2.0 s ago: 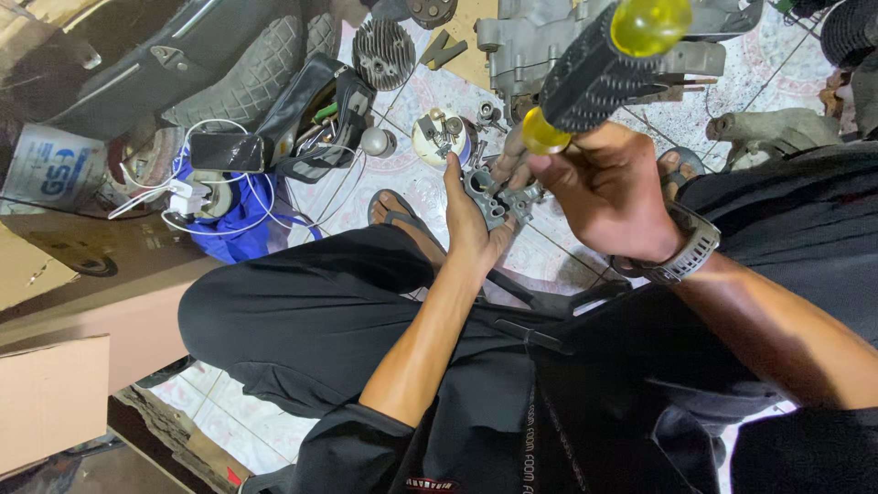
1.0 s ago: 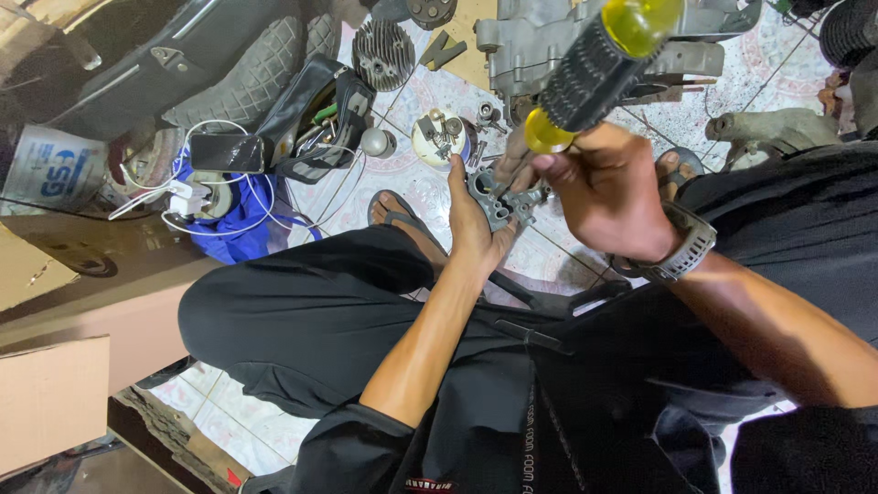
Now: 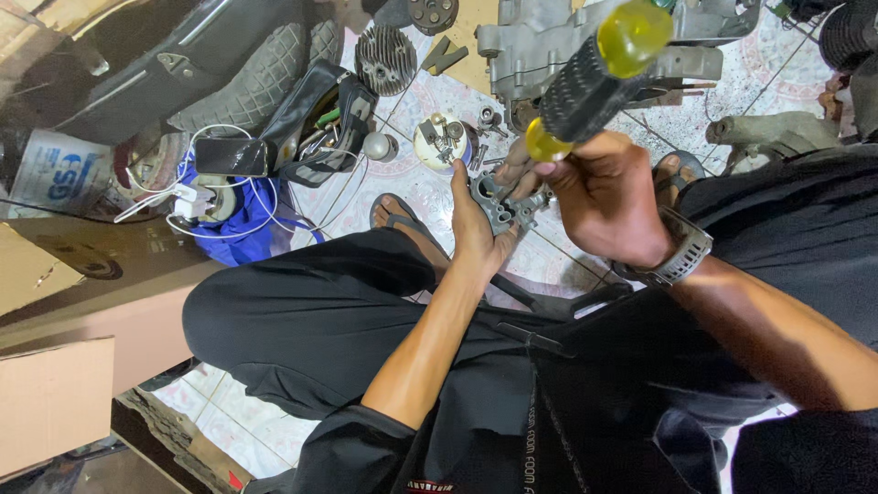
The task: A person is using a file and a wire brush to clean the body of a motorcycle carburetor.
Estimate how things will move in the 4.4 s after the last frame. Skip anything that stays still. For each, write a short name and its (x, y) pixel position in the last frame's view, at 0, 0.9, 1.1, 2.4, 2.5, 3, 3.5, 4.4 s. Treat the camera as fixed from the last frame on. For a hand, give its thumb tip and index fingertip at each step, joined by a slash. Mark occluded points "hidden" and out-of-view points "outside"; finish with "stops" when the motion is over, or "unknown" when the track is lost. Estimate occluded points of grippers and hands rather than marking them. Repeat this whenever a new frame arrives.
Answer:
yellow and black screwdriver: (571, 113) (570, 118) (566, 105) (600, 104) (610, 100) (577, 82) (589, 107) (481, 150)
grey metal carburetor body: (503, 203) (504, 203) (501, 202) (500, 201) (500, 201) (503, 203) (503, 204) (487, 195)
left hand: (461, 163)/(505, 169) (462, 157)/(508, 167) (455, 156)/(504, 165) (452, 163)/(500, 171) (449, 160)/(499, 168) (454, 160)/(500, 169) (458, 158)/(505, 167) (439, 160)/(485, 176)
right hand: (518, 155)/(503, 169) (517, 157)/(505, 164) (522, 154)/(505, 166) (509, 159)/(514, 153) (515, 152)/(524, 163) (534, 149)/(507, 139) (531, 161)/(531, 155) (506, 178)/(527, 184)

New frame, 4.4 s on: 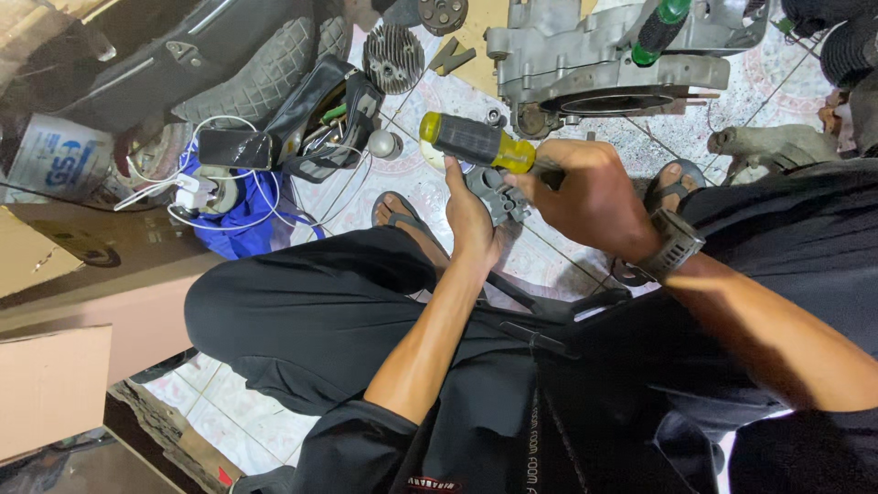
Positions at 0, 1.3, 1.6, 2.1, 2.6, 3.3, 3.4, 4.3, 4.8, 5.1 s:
yellow and black screwdriver: (494, 147) (498, 133) (498, 130) (508, 119) (535, 82) (450, 111) (435, 120) (411, 157) (443, 105) (520, 53)
grey metal carburetor body: (495, 193) (481, 181) (481, 180) (478, 178) (417, 162) (358, 163) (354, 163) (349, 169) (361, 168) (385, 168)
left hand: (449, 156)/(494, 174) (446, 148)/(475, 171) (445, 148)/(473, 170) (433, 147)/(461, 169) (359, 121)/(389, 138) (297, 154)/(339, 154) (288, 155)/(333, 154) (279, 169)/(317, 153) (309, 166)/(336, 145) (320, 156)/(369, 127)
right hand: (518, 176)/(539, 182) (522, 183)/(535, 191) (512, 190)/(514, 181) (516, 185)/(516, 177) (527, 136)/(529, 127) (456, 146)/(460, 140) (450, 146)/(456, 137) (433, 166)/(437, 156) (454, 124)/(464, 120) (508, 82)/(516, 61)

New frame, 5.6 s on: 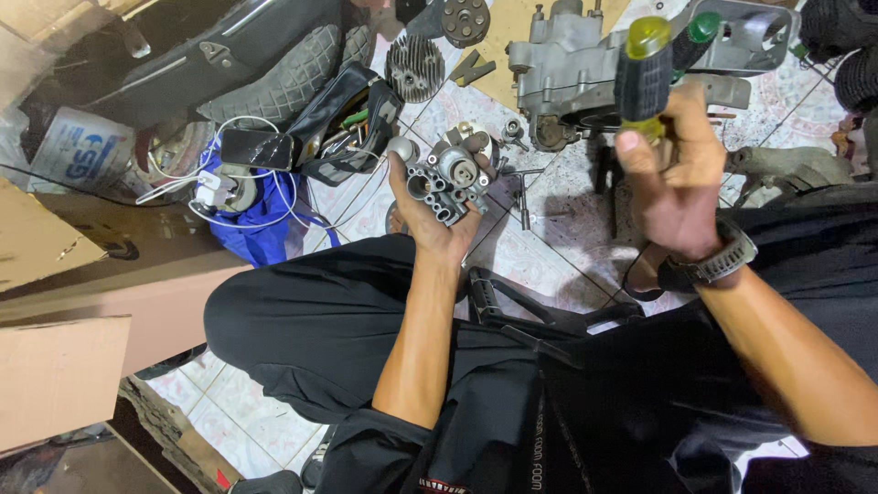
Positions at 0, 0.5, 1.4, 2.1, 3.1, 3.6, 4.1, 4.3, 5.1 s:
yellow and black screwdriver: (641, 103) (635, 130) (576, 171) (614, 234) (546, 282) (600, 294) (613, 227) (622, 230) (617, 248)
grey metal carburetor body: (447, 180) (483, 173) (508, 178) (522, 182) (518, 190) (499, 191) (526, 198) (530, 200) (524, 205)
left hand: (392, 152)/(454, 134) (428, 156)/(490, 148) (465, 166)/(512, 164) (474, 153)/(528, 151) (446, 147)/(514, 143) (429, 152)/(506, 153) (455, 180)/(546, 156) (462, 182)/(540, 158) (454, 185)/(521, 165)
right hand: (627, 137)/(634, 120) (604, 158)/(620, 122) (529, 192)/(543, 166) (550, 225)/(560, 195) (541, 255)/(516, 246) (559, 276)/(564, 266) (552, 228)/(575, 166) (555, 222)/(572, 167) (552, 230)/(571, 180)

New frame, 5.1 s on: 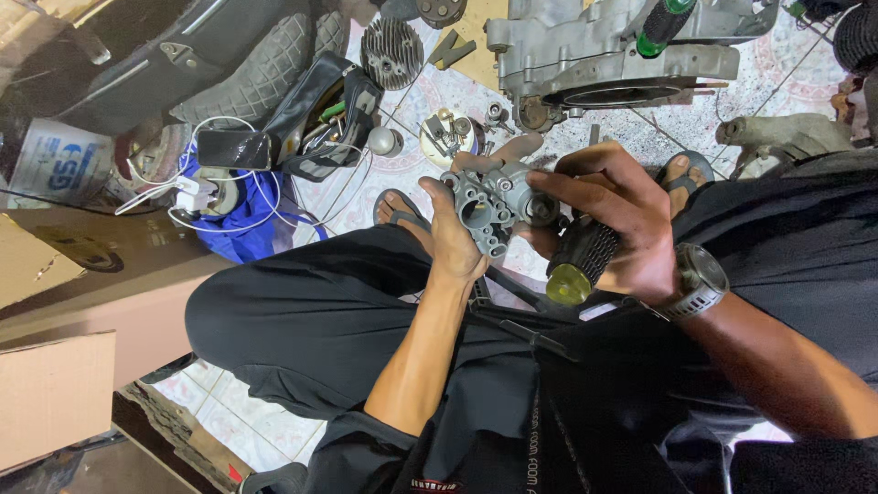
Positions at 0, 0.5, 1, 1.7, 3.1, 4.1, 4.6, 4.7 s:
yellow and black screwdriver: (589, 247) (587, 250) (586, 256) (585, 260) (581, 270) (593, 249) (602, 238) (609, 220)
grey metal carburetor body: (497, 202) (496, 204) (494, 209) (493, 209) (485, 199) (492, 188) (500, 182) (499, 178)
left hand: (425, 182)/(495, 156) (425, 185)/(483, 175) (424, 182)/(490, 177) (418, 190)/(485, 171) (415, 212)/(469, 125) (419, 187)/(475, 113) (438, 188)/(484, 117) (466, 204)/(484, 126)
right hand: (522, 229)/(536, 178) (523, 232)/(534, 181) (523, 231)/(534, 185) (523, 243)/(540, 185) (532, 217)/(539, 210) (532, 204)/(545, 185) (541, 194)/(555, 172) (552, 188)/(565, 162)

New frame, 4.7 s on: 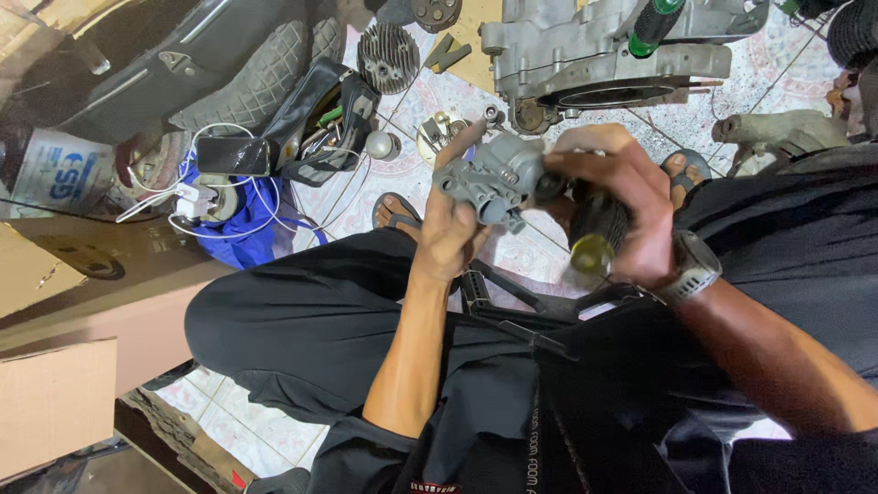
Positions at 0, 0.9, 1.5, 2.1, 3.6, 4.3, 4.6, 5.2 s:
yellow and black screwdriver: (599, 220) (612, 172) (648, 189) (612, 195) (611, 115) (533, 226) stops
grey metal carburetor body: (491, 180) (506, 176) (516, 181) (525, 200) (369, 157) (384, 142) (376, 134) (381, 149)
left hand: (460, 206)/(476, 128) (553, 228)/(479, 128) (514, 242)/(485, 129) (481, 158)/(543, 166) (359, 194)/(374, 129) (404, 151)/(363, 132) (397, 137)/(361, 126) (405, 134)/(357, 138)
right hand: (543, 188)/(555, 163) (539, 159)/(542, 121) (539, 180)/(558, 130) (535, 188)/(542, 154) (586, 134)/(591, 122) (542, 228)/(542, 222) (539, 234)/(537, 217) (510, 211)/(519, 194)

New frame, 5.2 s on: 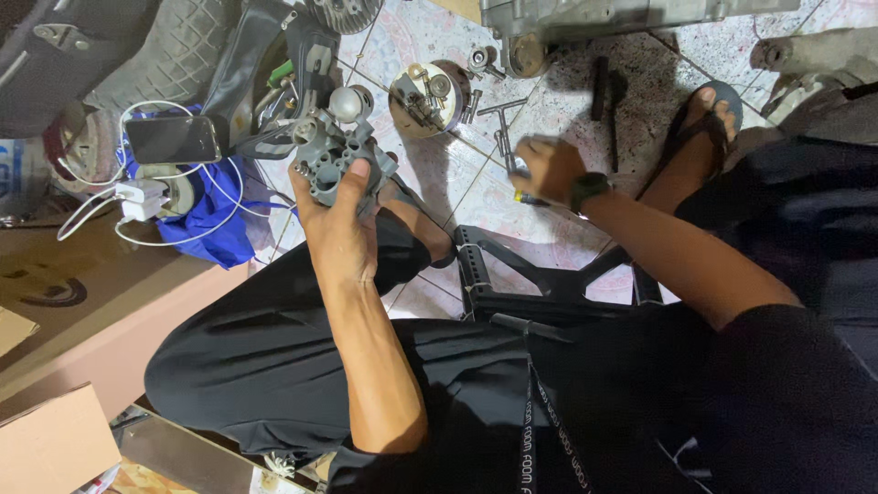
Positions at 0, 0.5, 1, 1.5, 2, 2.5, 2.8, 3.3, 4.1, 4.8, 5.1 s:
grey metal carburetor body: (340, 159) (348, 165) (326, 172) (299, 178) (285, 181) (290, 177) (291, 176) (306, 173) (308, 174) (291, 171) (289, 177)
left hand: (367, 146)/(309, 141) (372, 173)/(327, 145) (351, 174)/(306, 155) (308, 178)/(291, 163) (293, 181)/(282, 171) (297, 174)/(285, 168) (298, 172)/(289, 166) (312, 182)/(291, 165) (320, 185)/(292, 155) (304, 186)/(274, 158) (302, 189)/(261, 161)
right hand: (507, 175)/(517, 154) (473, 107)/(473, 99) (474, 111)/(474, 107) (493, 109)/(487, 100) (497, 141)/(502, 144) (499, 107)/(496, 110) (496, 106)/(498, 100) (455, 107)/(451, 97) (461, 122)/(460, 87) (457, 136)/(457, 84) (433, 1)/(440, 15)

